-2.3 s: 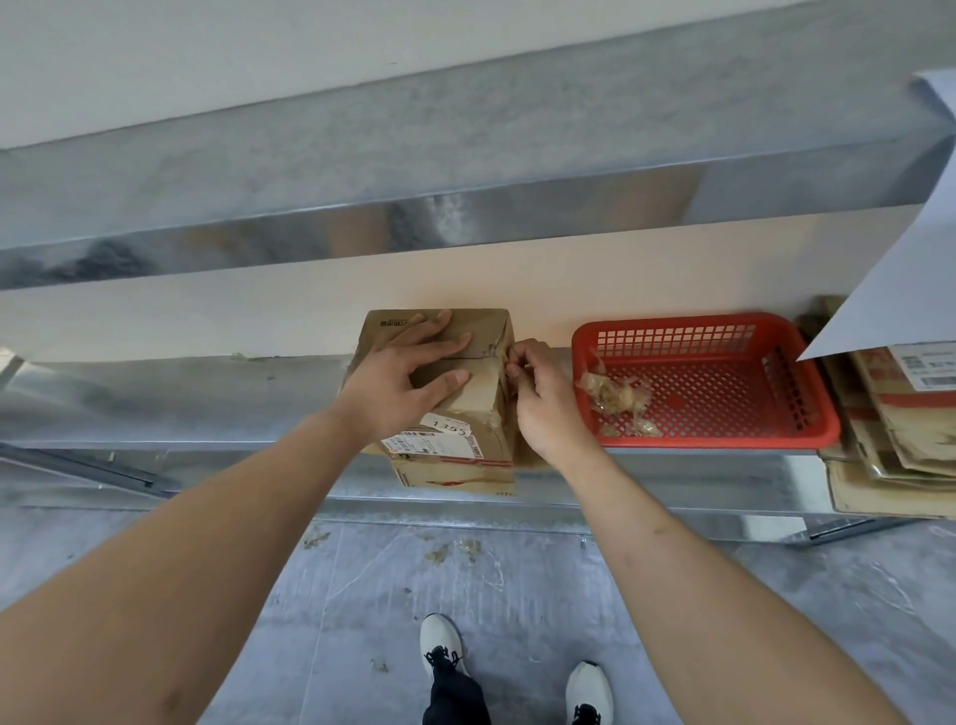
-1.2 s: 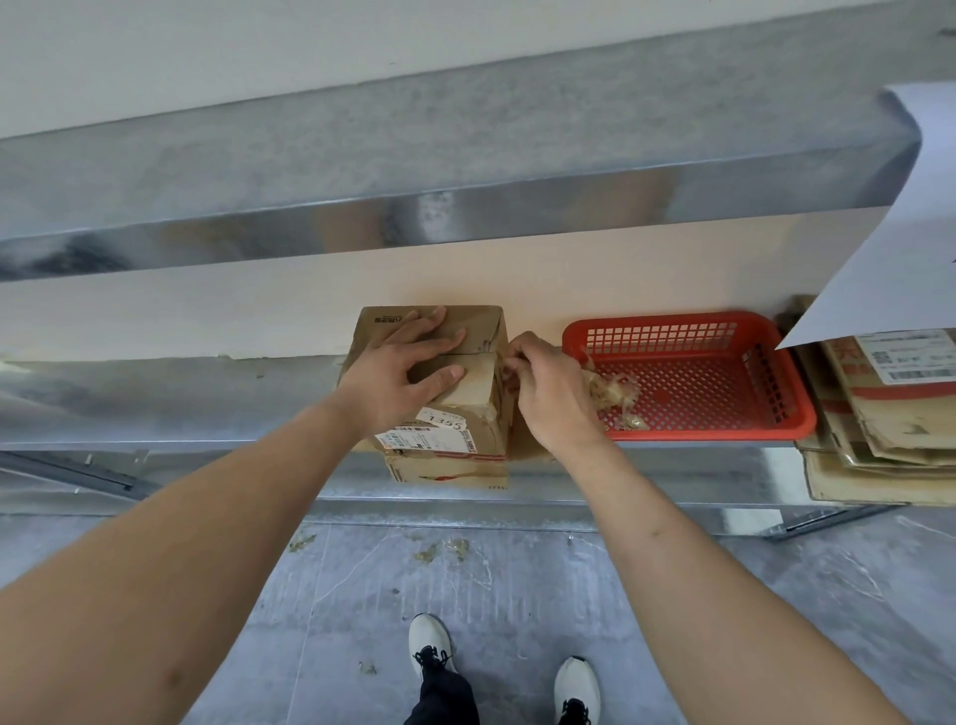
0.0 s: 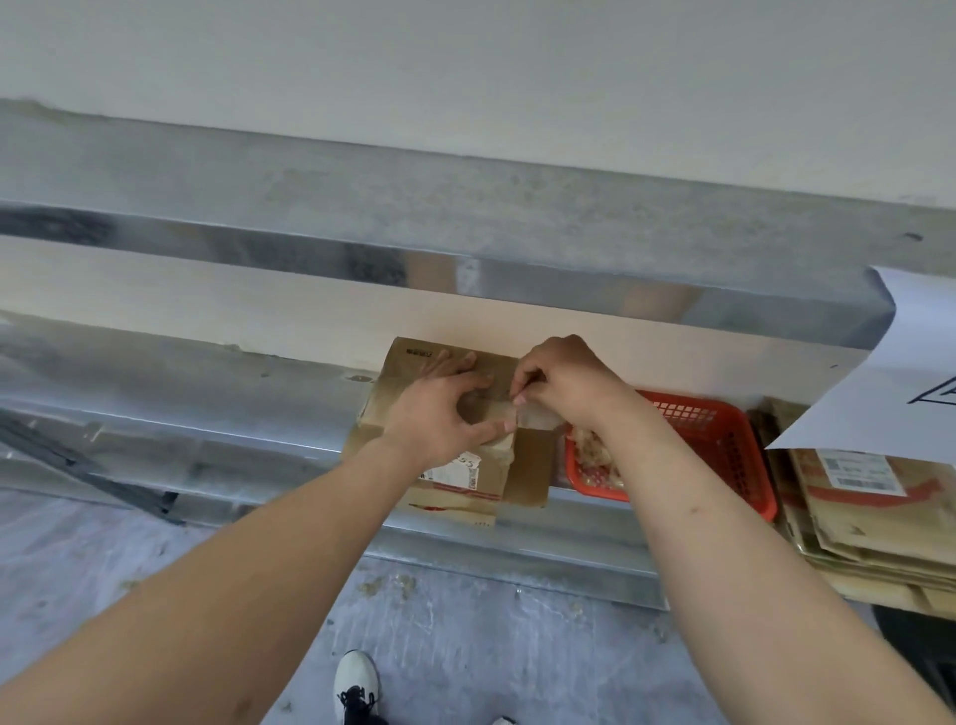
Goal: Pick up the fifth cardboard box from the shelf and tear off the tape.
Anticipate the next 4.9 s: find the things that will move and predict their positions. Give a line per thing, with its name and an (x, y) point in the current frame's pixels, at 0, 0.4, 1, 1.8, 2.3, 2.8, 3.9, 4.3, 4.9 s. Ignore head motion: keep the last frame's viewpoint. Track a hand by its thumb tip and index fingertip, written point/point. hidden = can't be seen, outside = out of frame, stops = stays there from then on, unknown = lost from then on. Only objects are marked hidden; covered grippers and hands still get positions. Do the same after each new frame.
brown cardboard box with red print: (445, 426) (442, 428) (449, 438) (392, 512) (389, 514) (405, 483) (387, 450) (385, 442) (390, 437)
strip of clear packing tape: (508, 407) (504, 393) (490, 425) (436, 478) (431, 462) (446, 458) (422, 413) (404, 404) (440, 382)
left hand: (515, 421)/(489, 376) (506, 436)/(490, 383) (481, 431)/(381, 393) (412, 473)/(400, 419) (425, 506)/(405, 398) (432, 494)/(428, 380) (388, 478)/(400, 393) (380, 471)/(399, 394) (363, 462)/(388, 380)
right hand: (523, 400)/(514, 397) (513, 361)/(496, 357) (491, 420)/(502, 418) (438, 464)/(447, 474) (429, 436)/(441, 447) (444, 432)/(452, 440) (444, 410)/(427, 409) (408, 395)/(404, 365) (454, 368)/(448, 364)

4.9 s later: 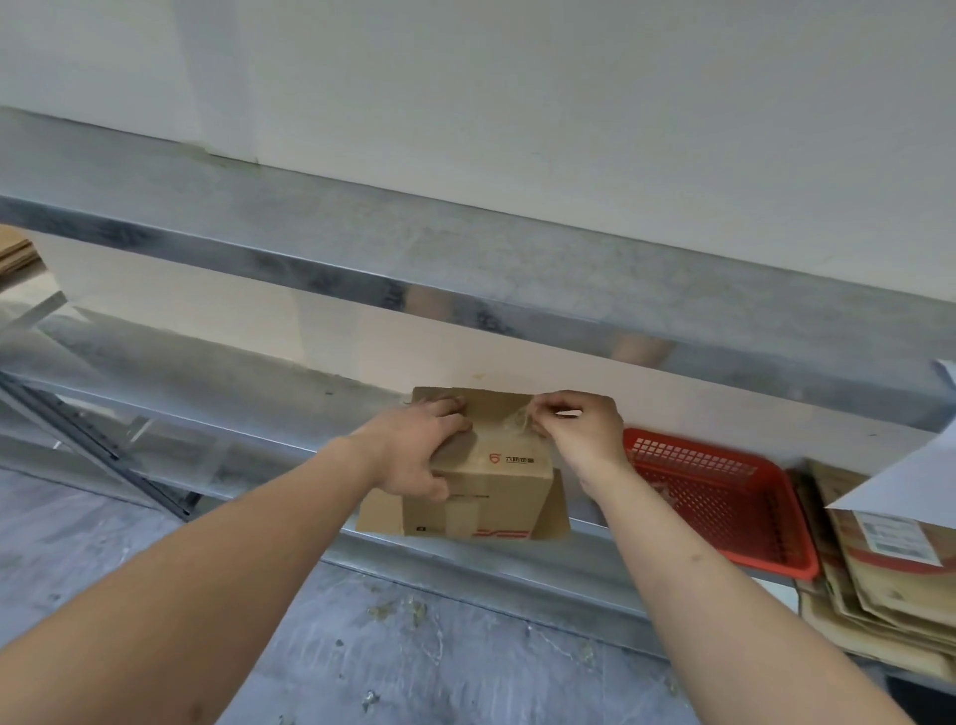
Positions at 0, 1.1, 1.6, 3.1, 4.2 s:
brown cardboard box with red print: (471, 466) (483, 472) (480, 475) (497, 470) (488, 468)
strip of clear packing tape: (521, 420) (550, 441) (528, 446) (553, 460) (544, 466)
left hand: (449, 488)/(468, 413) (493, 498)/(500, 442) (520, 506)/(526, 442) (539, 504)/(530, 460) (536, 508)/(526, 445)
right hand: (533, 408)/(530, 405) (570, 427)/(570, 435) (542, 453)/(524, 439) (554, 475)/(556, 459) (554, 459)/(553, 473)

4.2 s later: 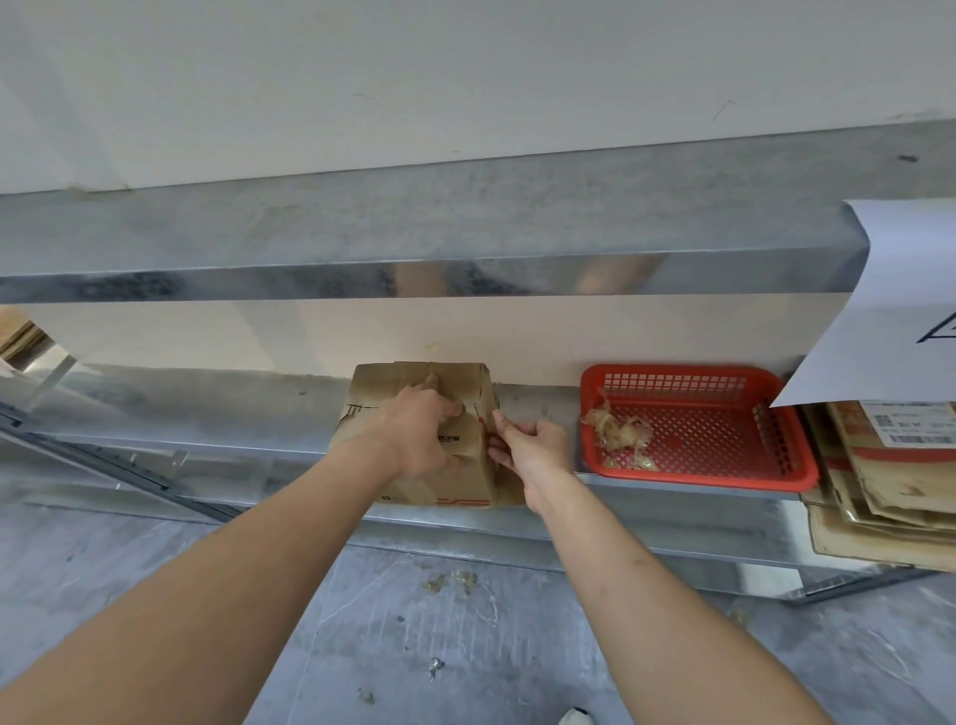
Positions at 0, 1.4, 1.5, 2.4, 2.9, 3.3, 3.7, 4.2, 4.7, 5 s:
brown cardboard box with red print: (423, 437) (437, 439) (437, 438) (482, 419) (473, 423) (453, 426) (439, 432) (441, 436) (438, 433) (437, 426)
strip of clear packing tape: (488, 423) (526, 419) (543, 414) (604, 421) hidden hidden hidden hidden hidden hidden
left hand: (466, 467)/(460, 405) (481, 472)/(482, 407) (481, 467)/(481, 403) (537, 443)/(534, 388) (486, 449)/(486, 383) (426, 458)/(400, 395) (407, 468)/(372, 404) (395, 458)/(381, 435) (379, 470)/(382, 463) (384, 505)/(427, 459)
right hand: (495, 414)/(502, 429) (520, 406)/(528, 425) (531, 402)/(544, 416) (612, 419)/(598, 412) (548, 400)/(539, 388) (507, 405)/(511, 394) (509, 403)/(501, 421) (501, 445)/(487, 424) (464, 444)/(475, 367) (431, 448)/(477, 352)

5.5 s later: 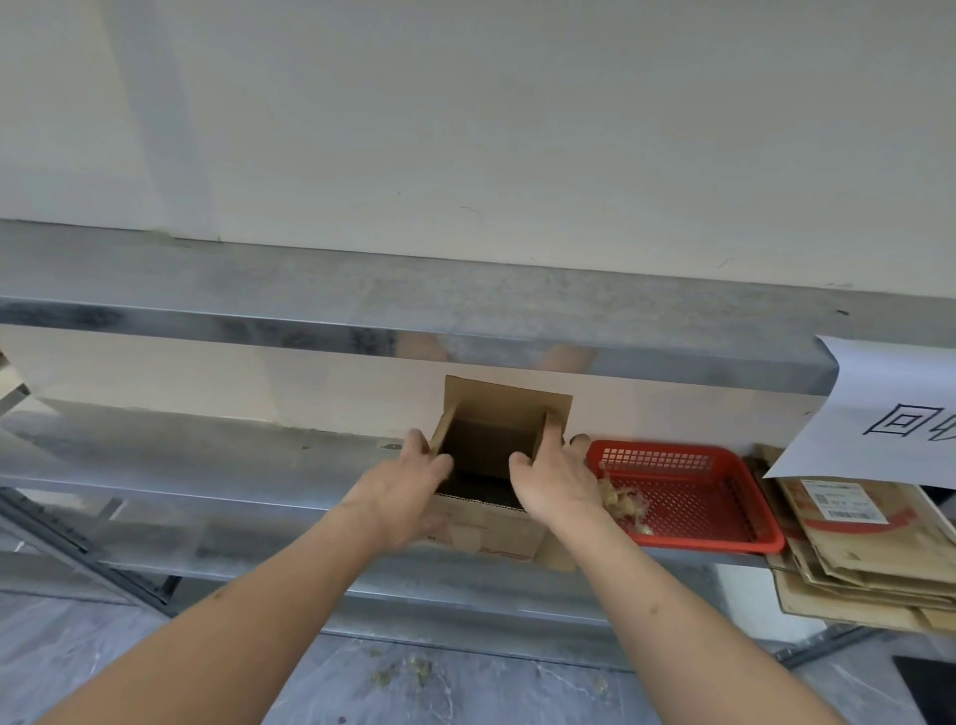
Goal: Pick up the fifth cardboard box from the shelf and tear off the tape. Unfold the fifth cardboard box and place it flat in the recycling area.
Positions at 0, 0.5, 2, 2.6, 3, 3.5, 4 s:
brown cardboard box with red print: (497, 478) (485, 477) (456, 526) (461, 519) (459, 524) (456, 531) (452, 534)
left hand: (443, 519)/(445, 476) (382, 487)/(378, 462) (397, 495)/(390, 484) (409, 504)/(393, 474) (433, 512)/(434, 478) (419, 525)/(413, 486) (397, 552)/(388, 513)
right hand: (523, 452)/(553, 412) (569, 434)/(590, 426) (498, 501)/(505, 469) (442, 512)/(460, 475) (473, 521)/(484, 484) (502, 541)/(528, 512) (499, 546)/(530, 513)

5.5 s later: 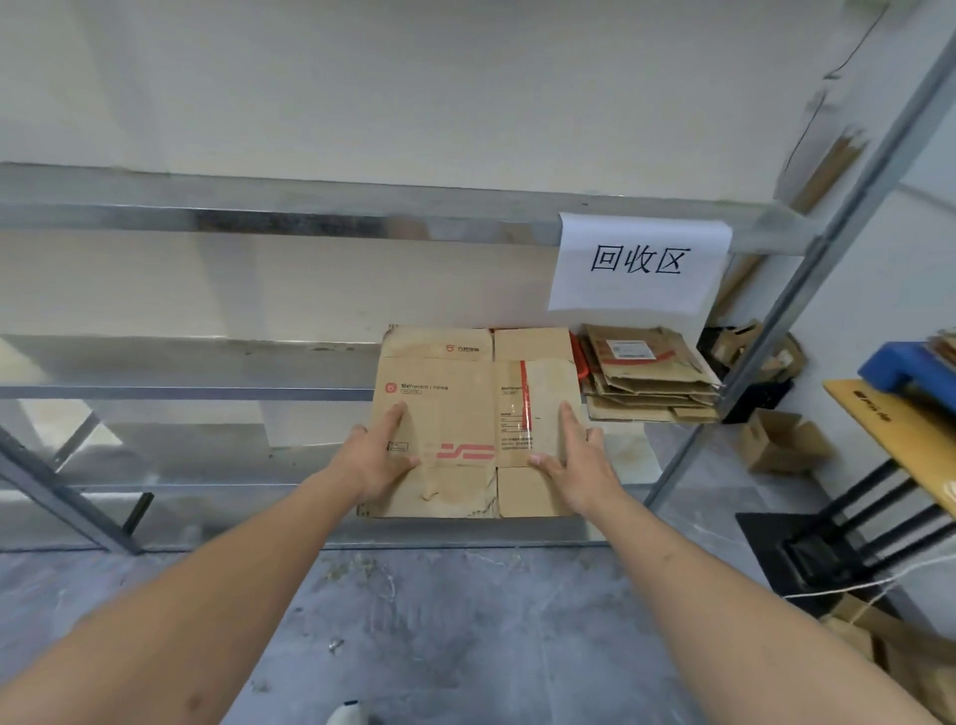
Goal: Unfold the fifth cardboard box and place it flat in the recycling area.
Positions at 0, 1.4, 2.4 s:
brown cardboard box with red print: (472, 422) (669, 365) (662, 373)
left hand: (418, 451)/(397, 401) (633, 367)/(615, 353) (636, 385)/(618, 372)
right hand: (531, 451)/(569, 399) (719, 380)/(729, 368) (698, 382)/(699, 367)

